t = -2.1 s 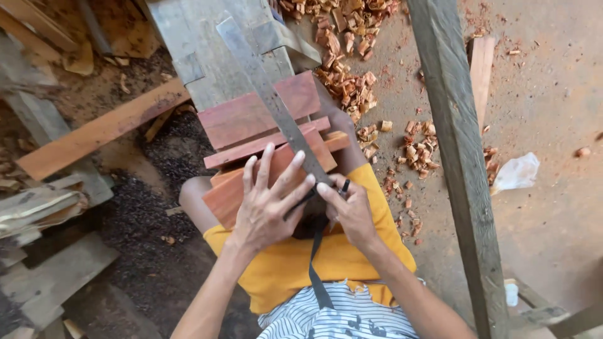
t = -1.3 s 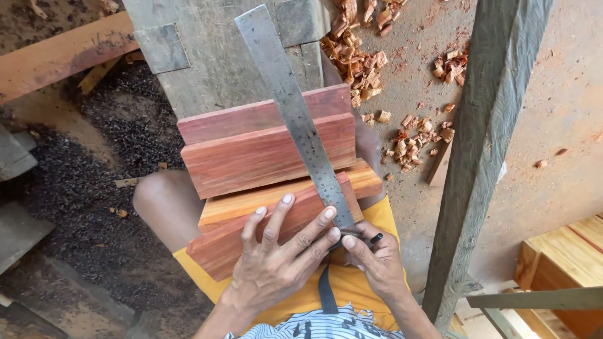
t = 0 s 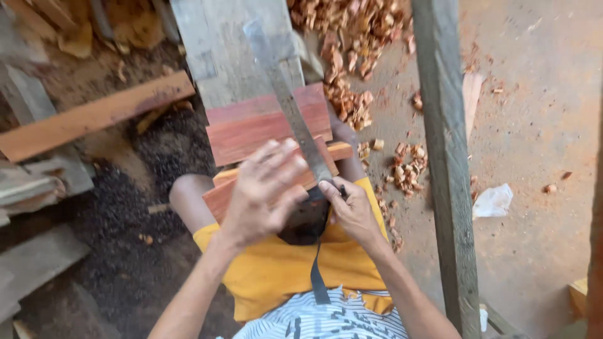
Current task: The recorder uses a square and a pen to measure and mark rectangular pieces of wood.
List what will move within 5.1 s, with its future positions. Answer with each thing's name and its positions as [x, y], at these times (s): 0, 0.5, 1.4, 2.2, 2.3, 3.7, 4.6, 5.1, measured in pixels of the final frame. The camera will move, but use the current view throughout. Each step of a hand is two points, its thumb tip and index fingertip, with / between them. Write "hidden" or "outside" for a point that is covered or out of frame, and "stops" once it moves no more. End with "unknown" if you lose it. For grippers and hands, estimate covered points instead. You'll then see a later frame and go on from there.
metal try square with black handle: [300, 130] [423, 177] [423, 189] [415, 164] [406, 166] [418, 176] [414, 173] [410, 187]
pen with dark cap: [342, 192] [429, 231] [425, 238] [423, 227] [420, 227] [423, 228] [416, 223] [412, 232]
orange-red wooden board: [264, 186] [264, 186] [264, 186] [264, 186] [264, 186] [264, 186] [298, 162] [277, 160]
purplish-red wooden board: [264, 104] [279, 106] [270, 90] [262, 122] [270, 129] [236, 78] hidden hidden
left hand: [297, 187]/[296, 155] [279, 147]/[273, 99] [260, 98]/[268, 82] [250, 122]/[253, 105] [256, 129]/[261, 114] [252, 125]/[238, 105] [288, 198]/[289, 136] [285, 179]/[263, 131]
right hand: [326, 183]/[322, 189] [413, 213]/[399, 222] [415, 223]/[392, 228] [410, 211]/[395, 219] [407, 212]/[396, 221] [411, 212]/[397, 223] [403, 210]/[389, 219] [399, 216]/[383, 215]

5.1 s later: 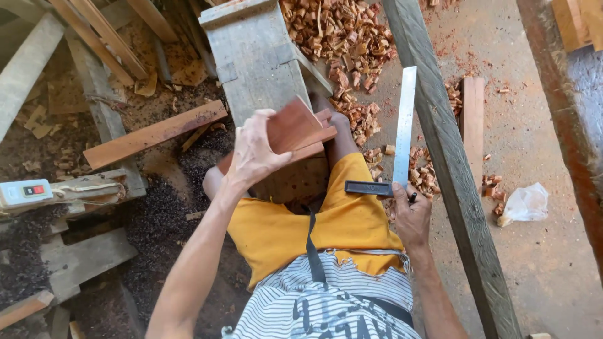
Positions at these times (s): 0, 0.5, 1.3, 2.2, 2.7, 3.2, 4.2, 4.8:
metal try square with black handle: [402, 155] [395, 140] [383, 141] [308, 129] [313, 116] [314, 114] [309, 109] [351, 111]
pen with dark cap: [412, 198] [410, 192] [406, 195] [345, 172] [343, 180] [345, 180] [359, 146] [387, 156]
orange-red wooden board: [283, 134] [272, 145] [269, 141] [298, 136] [318, 141] [326, 139] [297, 135] [305, 138]
left hand: [289, 148]/[270, 108] [244, 174]/[243, 176] [298, 182]/[311, 143] [315, 174]/[308, 131] [313, 176]/[322, 153] [314, 176]/[323, 154] [313, 175]/[319, 155] [301, 179]/[296, 132]
right hand: [396, 183]/[383, 187] [388, 182]/[385, 189] [384, 179]/[381, 184] [325, 166]/[324, 174] [325, 161]/[322, 162] [326, 161]/[321, 161] [345, 131]/[342, 135] [365, 150]/[363, 154]

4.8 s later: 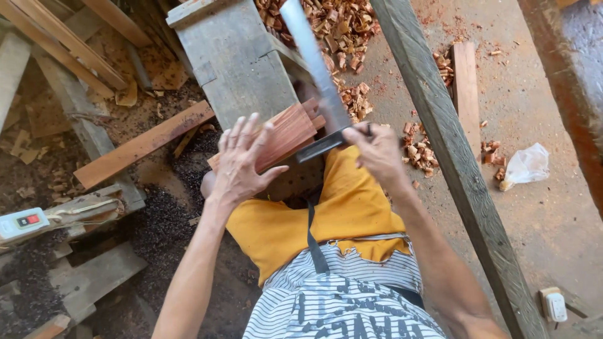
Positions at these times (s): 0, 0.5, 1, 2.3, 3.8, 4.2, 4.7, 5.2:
metal try square with black handle: [327, 92] [386, 97] [338, 162] [280, 112] [282, 114] [294, 132] [360, 92] [293, 140]
pen with dark cap: [369, 135] [421, 148] [378, 165] [312, 107] [309, 107] [351, 162] [404, 141] [359, 179]
orange-red wooden board: [269, 141] [274, 136] [269, 153] [256, 131] [260, 130] [266, 142] [274, 151] [253, 142]
left hand: [286, 170]/[272, 123] [270, 168]/[257, 125] [262, 160]/[257, 142] [261, 132]/[250, 117] [262, 131]/[251, 119] [262, 138]/[249, 124] [270, 182]/[260, 153] [243, 148]/[228, 137]
right hand: [347, 132]/[345, 136] [396, 141]/[393, 133] [350, 165]/[350, 151] [304, 114]/[301, 102] [300, 113]/[295, 103] [333, 150]/[332, 148] [376, 124]/[376, 138] [337, 168]/[338, 181]

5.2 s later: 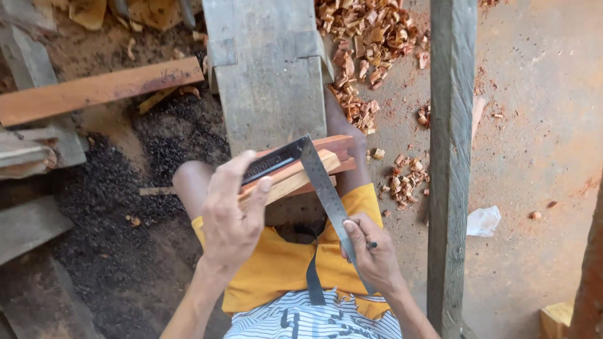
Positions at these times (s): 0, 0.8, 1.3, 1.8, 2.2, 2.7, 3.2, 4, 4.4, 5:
metal try square with black handle: [322, 184] [318, 175] [320, 169] [321, 168] [324, 170] [344, 168] hidden hidden [416, 198] [366, 171]
pen with dark cap: [370, 246] [369, 199] [366, 198] [367, 197] [370, 200] [375, 235] [397, 249] [377, 280] outside [392, 245]
orange-red wooden board: [283, 182] [269, 170] [271, 163] [273, 162] [275, 164] [307, 160] outside hidden hidden hidden
left hand: [268, 186]/[251, 161] [271, 178]/[269, 156] [277, 177]/[274, 152] [279, 176]/[276, 151] [281, 174]/[278, 151] [289, 182]/[284, 128] [562, 331]/outside outside/[545, 333] [372, 238]/[379, 223] [355, 194]/[358, 186]
right hand: [351, 225]/[344, 233] [353, 187]/[350, 173] [350, 185]/[352, 175] [348, 184]/[349, 172] [353, 186]/[351, 175] [361, 211]/[344, 214] [400, 236]/[385, 228] [372, 267]/[370, 260] [453, 300]/[449, 284] [369, 241]/[370, 232]

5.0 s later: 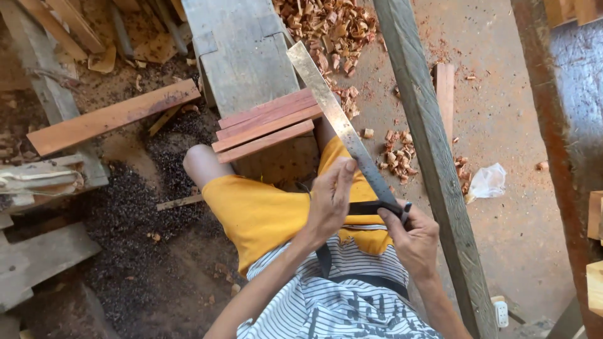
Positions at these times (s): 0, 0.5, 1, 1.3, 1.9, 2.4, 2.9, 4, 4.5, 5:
metal try square with black handle: [356, 151] [373, 140] [385, 134] [295, 119] [267, 98] [268, 96] [268, 96] [261, 94] [266, 100] [393, 131]
pen with dark cap: [405, 213] [414, 201] [416, 190] [338, 161] [307, 161] [309, 154] [309, 154] [316, 120] [302, 139] [459, 136]
reddish-brown wooden board: [266, 142] [273, 164] [272, 158] [251, 137] [249, 134] [250, 134] [250, 133] [246, 137] [247, 138] [239, 145]
left hand: [349, 168]/[351, 163] [280, 182]/[275, 165] [277, 187]/[273, 157] [264, 158]/[254, 127] [276, 163]/[284, 137] [276, 163]/[284, 137] [277, 163]/[283, 138] [273, 164]/[279, 139] [275, 170]/[274, 134] [275, 155]/[263, 125]
right hand: [382, 216]/[382, 207] [391, 196]/[389, 190] [390, 188]/[387, 188] [317, 167]/[315, 168] [290, 146]/[290, 151] [290, 145]/[288, 147] [291, 144]/[287, 147] [295, 106]/[292, 106] [292, 143]/[290, 150] [439, 129]/[433, 139]

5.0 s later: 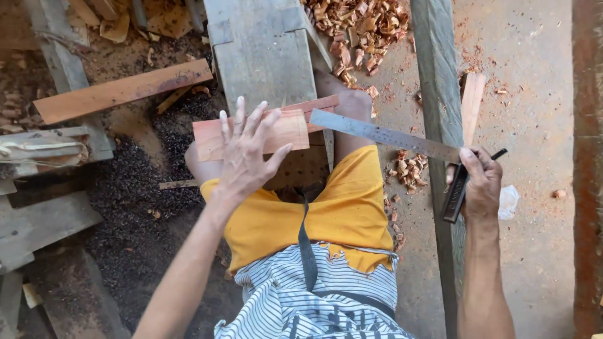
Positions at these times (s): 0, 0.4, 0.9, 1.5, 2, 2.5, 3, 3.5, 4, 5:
metal try square with black handle: [415, 144] [408, 138] [408, 132] [406, 130] [429, 118] [423, 129] [413, 124] [400, 120] [279, 74] [286, 78]
pen with dark cap: [485, 162] [481, 137] [480, 125] [479, 124] [488, 157] [457, 187] [445, 190] [405, 193] [316, 159] [319, 151]
reddish-brown wooden board: [251, 135] [254, 133] [254, 132] [252, 132] [275, 103] [251, 118] [268, 160] [266, 132] [261, 135] [258, 132]
left hand: [287, 151]/[279, 118] [300, 138]/[283, 108] [302, 138]/[284, 108] [301, 138]/[284, 106] [291, 134]/[269, 73] [196, 139]/[199, 128] [263, 121]/[252, 86] [290, 128]/[296, 101] [300, 160]/[297, 107] [285, 148]/[292, 120]
right hand: [465, 151]/[457, 160] [457, 132]/[451, 139] [455, 122]/[448, 130] [452, 120]/[449, 126] [480, 142]/[471, 150] [454, 167]/[446, 164] [444, 168]/[436, 163] [400, 171]/[392, 163] [302, 138]/[296, 134] [302, 131]/[295, 130]

